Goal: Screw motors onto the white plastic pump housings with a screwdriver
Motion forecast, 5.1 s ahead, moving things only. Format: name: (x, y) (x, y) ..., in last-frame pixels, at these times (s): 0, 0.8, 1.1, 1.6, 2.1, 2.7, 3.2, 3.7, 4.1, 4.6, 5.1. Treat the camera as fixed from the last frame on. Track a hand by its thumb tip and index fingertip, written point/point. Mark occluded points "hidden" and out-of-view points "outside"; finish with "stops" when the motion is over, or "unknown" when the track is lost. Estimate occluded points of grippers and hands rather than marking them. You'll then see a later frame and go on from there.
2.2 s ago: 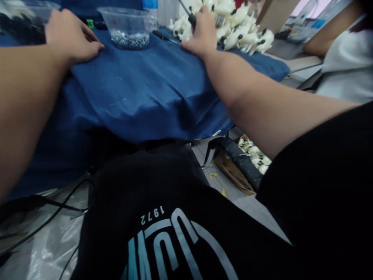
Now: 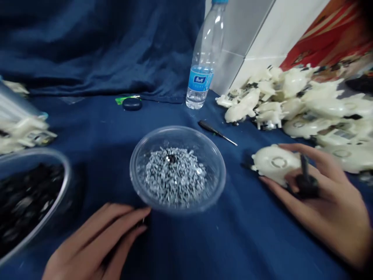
white plastic pump housing: (275, 164) (283, 237) outside outside (211, 268) outside hidden outside outside outside hidden
black-handled screwdriver: (307, 180) (353, 254) outside (257, 271) (257, 258) outside hidden outside outside outside outside
left hand: (132, 226)/(149, 207) (163, 272)/(157, 244) outside outside outside unknown
right hand: (265, 183)/(287, 192) (312, 229)/(276, 213) outside/(208, 269) outside/(208, 260) (235, 270)/(210, 237) unknown

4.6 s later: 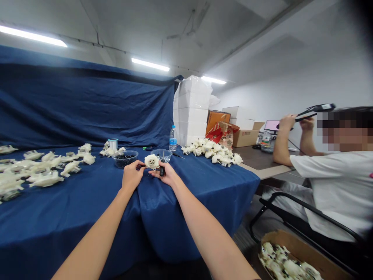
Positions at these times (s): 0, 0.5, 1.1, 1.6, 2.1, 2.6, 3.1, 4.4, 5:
white plastic pump housing: (153, 164) (151, 165) (151, 165) (145, 158) (146, 160) (148, 163) (154, 173) hidden hidden
black-handled screwdriver: (162, 168) (161, 168) (161, 168) (154, 164) (153, 164) (161, 160) (177, 161) (152, 161) (154, 162)
left hand: (147, 164)/(145, 163) (146, 165)/(144, 164) (144, 164)/(141, 163) (140, 162)/(137, 160) (141, 162)/(138, 161) (143, 164)/(139, 163) (148, 172)/(145, 170) stops

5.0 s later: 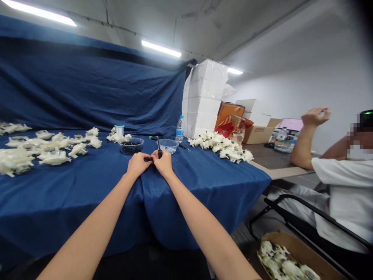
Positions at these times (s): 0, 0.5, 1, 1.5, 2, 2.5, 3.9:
black-handled screwdriver: (160, 151) (153, 155) (151, 157) (150, 158) (150, 159) hidden (150, 160)
right hand: (149, 152)/(151, 150) (147, 156)/(150, 154) (146, 159)/(149, 156) stops

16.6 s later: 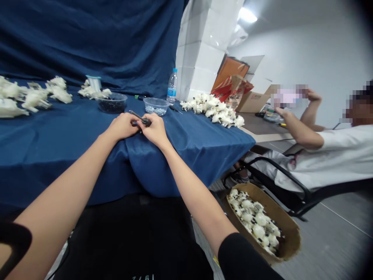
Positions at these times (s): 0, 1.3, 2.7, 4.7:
black-handled screwdriver: (143, 121) (154, 109) (157, 109) (154, 110)
right hand: (136, 121)/(141, 125) (143, 107)/(145, 106) (145, 105)/(147, 106) (145, 109)/(146, 112)

